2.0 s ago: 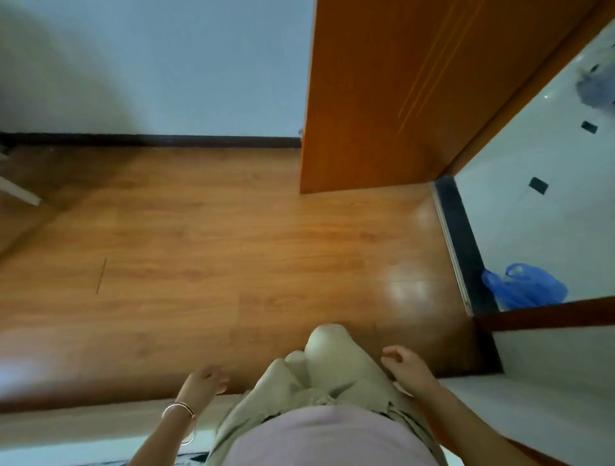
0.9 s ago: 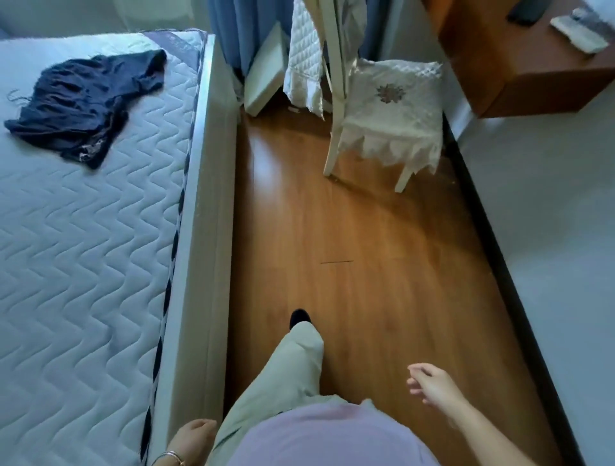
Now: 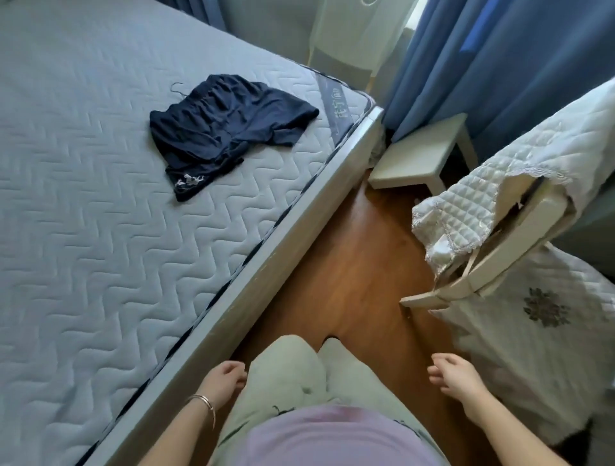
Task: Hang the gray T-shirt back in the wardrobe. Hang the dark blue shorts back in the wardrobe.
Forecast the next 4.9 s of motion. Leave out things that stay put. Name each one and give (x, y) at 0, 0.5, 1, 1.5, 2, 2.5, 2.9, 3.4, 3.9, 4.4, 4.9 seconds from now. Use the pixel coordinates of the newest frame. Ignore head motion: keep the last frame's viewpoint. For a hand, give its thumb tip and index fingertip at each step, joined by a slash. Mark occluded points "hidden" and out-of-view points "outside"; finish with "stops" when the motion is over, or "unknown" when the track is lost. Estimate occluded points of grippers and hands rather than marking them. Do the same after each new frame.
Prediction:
dark blue shorts on purple hanger: (223, 127) (223, 127) (223, 127) (223, 127) (223, 127) (222, 127) (215, 109) (192, 17) outside outside outside
left hand: (242, 367)/(248, 370) (236, 296)/(239, 298) (235, 200)/(239, 198) (210, 144)/(205, 147) (201, 145)/(192, 143) (200, 142)/(191, 141) (201, 137)/(193, 139) (136, 14)/(119, 34) outside outside unknown
right hand: (438, 360)/(429, 360) (390, 271)/(387, 279) (336, 158)/(332, 164) (265, 101)/(266, 108) (187, 92)/(182, 87) (181, 97)/(190, 99) (167, 50)/(171, 57) outside outside outside unknown

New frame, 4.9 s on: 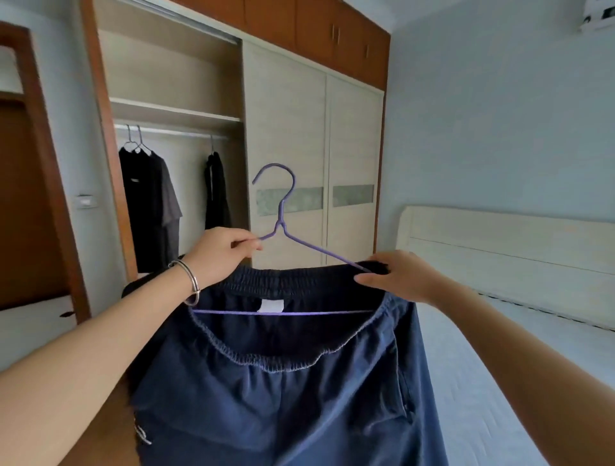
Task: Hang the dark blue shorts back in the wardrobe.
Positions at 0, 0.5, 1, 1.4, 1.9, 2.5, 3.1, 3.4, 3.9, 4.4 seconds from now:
dark blue shorts on purple hanger: (283, 389) (80, 360) (55, 309) (49, 273) (17, 251) (98, 252) (159, 237) (170, 232) (184, 226) (222, 209)
left hand: (256, 236)/(264, 244) (68, 222)/(84, 227) outside/(11, 205) outside outside (106, 207)/(107, 213) (166, 193)/(172, 194) (176, 191)/(181, 193) (189, 187)/(192, 189) (224, 180)/(224, 183)
right hand: (354, 272)/(360, 276) (172, 219)/(191, 244) (67, 208)/(75, 220) (54, 194)/(54, 200) (46, 188)/(47, 186) (116, 201)/(120, 207) (191, 198)/(196, 202) (195, 194)/(199, 198) (204, 192)/(207, 200) (226, 183)/(234, 189)

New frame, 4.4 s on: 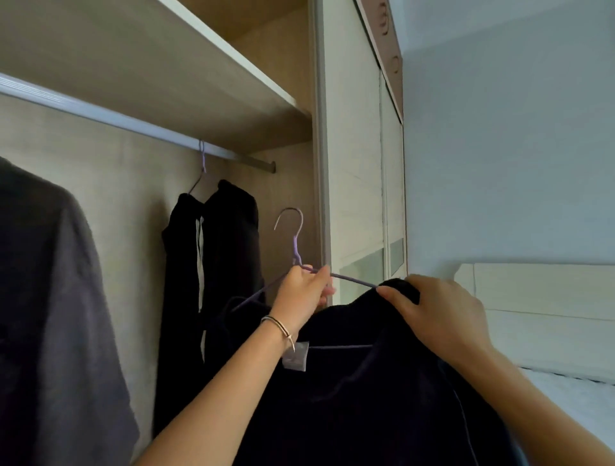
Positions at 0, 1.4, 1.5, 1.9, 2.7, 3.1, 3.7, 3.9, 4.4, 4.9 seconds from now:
dark blue shorts on purple hanger: (360, 399) (212, 251) (215, 245) (222, 244) (218, 265) (235, 251) (186, 234) stops
black pants on purple hanger: (209, 274) (209, 274) (209, 274) (209, 274) (258, 248) (240, 229) (202, 192) stops
gray T-shirt on blue hanger: (62, 327) (62, 327) (62, 327) (62, 327) (62, 327) (62, 327) (24, 264) outside outside outside
left hand: (327, 264)/(331, 275) (215, 165)/(219, 173) (216, 165)/(226, 173) (210, 185)/(216, 188) (219, 186)/(221, 191) (193, 181)/(186, 194) outside outside outside outside
right hand: (377, 282)/(396, 299) (227, 184)/(225, 194) (229, 179)/(225, 188) (218, 183)/(225, 199) (253, 195)/(249, 193) (217, 162)/(207, 168) outside outside outside outside

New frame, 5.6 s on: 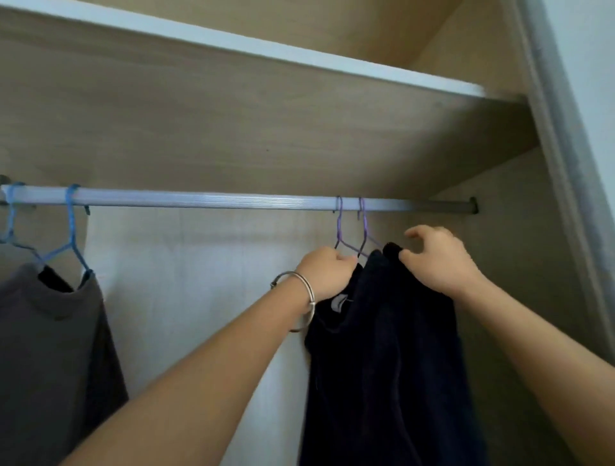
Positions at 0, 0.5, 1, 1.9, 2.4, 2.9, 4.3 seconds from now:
dark blue shorts on purple hanger: (365, 370) (353, 358) (235, 369) (66, 399) (64, 403) (56, 420) outside
black pants on purple hanger: (437, 356) (418, 339) (303, 362) (121, 384) (117, 395) (113, 412) outside
left hand: (358, 255)/(355, 279) (347, 259)/(349, 262) (229, 255)/(232, 261) (96, 251)/(87, 259) (74, 256)/(68, 259) (82, 255)/(91, 273) outside
right hand: (400, 250)/(404, 233) (397, 272)/(394, 280) (296, 275)/(289, 269) (154, 265)/(153, 279) (141, 289)/(132, 293) (140, 297)/(128, 293) outside

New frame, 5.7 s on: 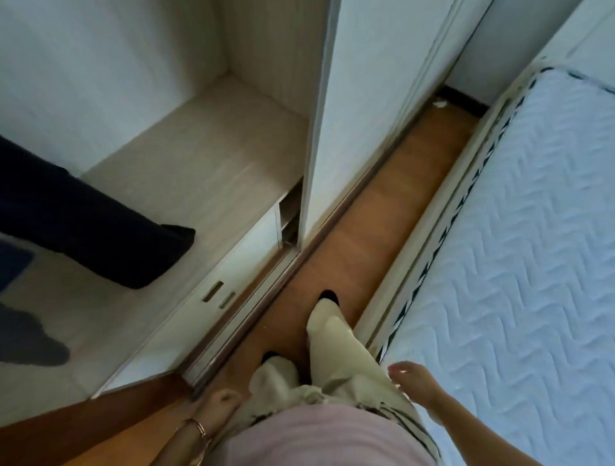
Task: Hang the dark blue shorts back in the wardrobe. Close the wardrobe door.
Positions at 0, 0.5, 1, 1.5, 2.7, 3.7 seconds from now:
white sliding wardrobe door: (370, 91) (370, 91) (370, 91) outside outside outside
left hand: (239, 404)/(243, 408) (276, 295)/(282, 296) (280, 250)/(282, 256) (342, 97)/(313, 65) (163, 223)/(122, 212) unknown
right hand: (390, 377)/(386, 380) (426, 269)/(422, 274) (408, 226)/(406, 236) outside (106, 128)/(47, 81) outside

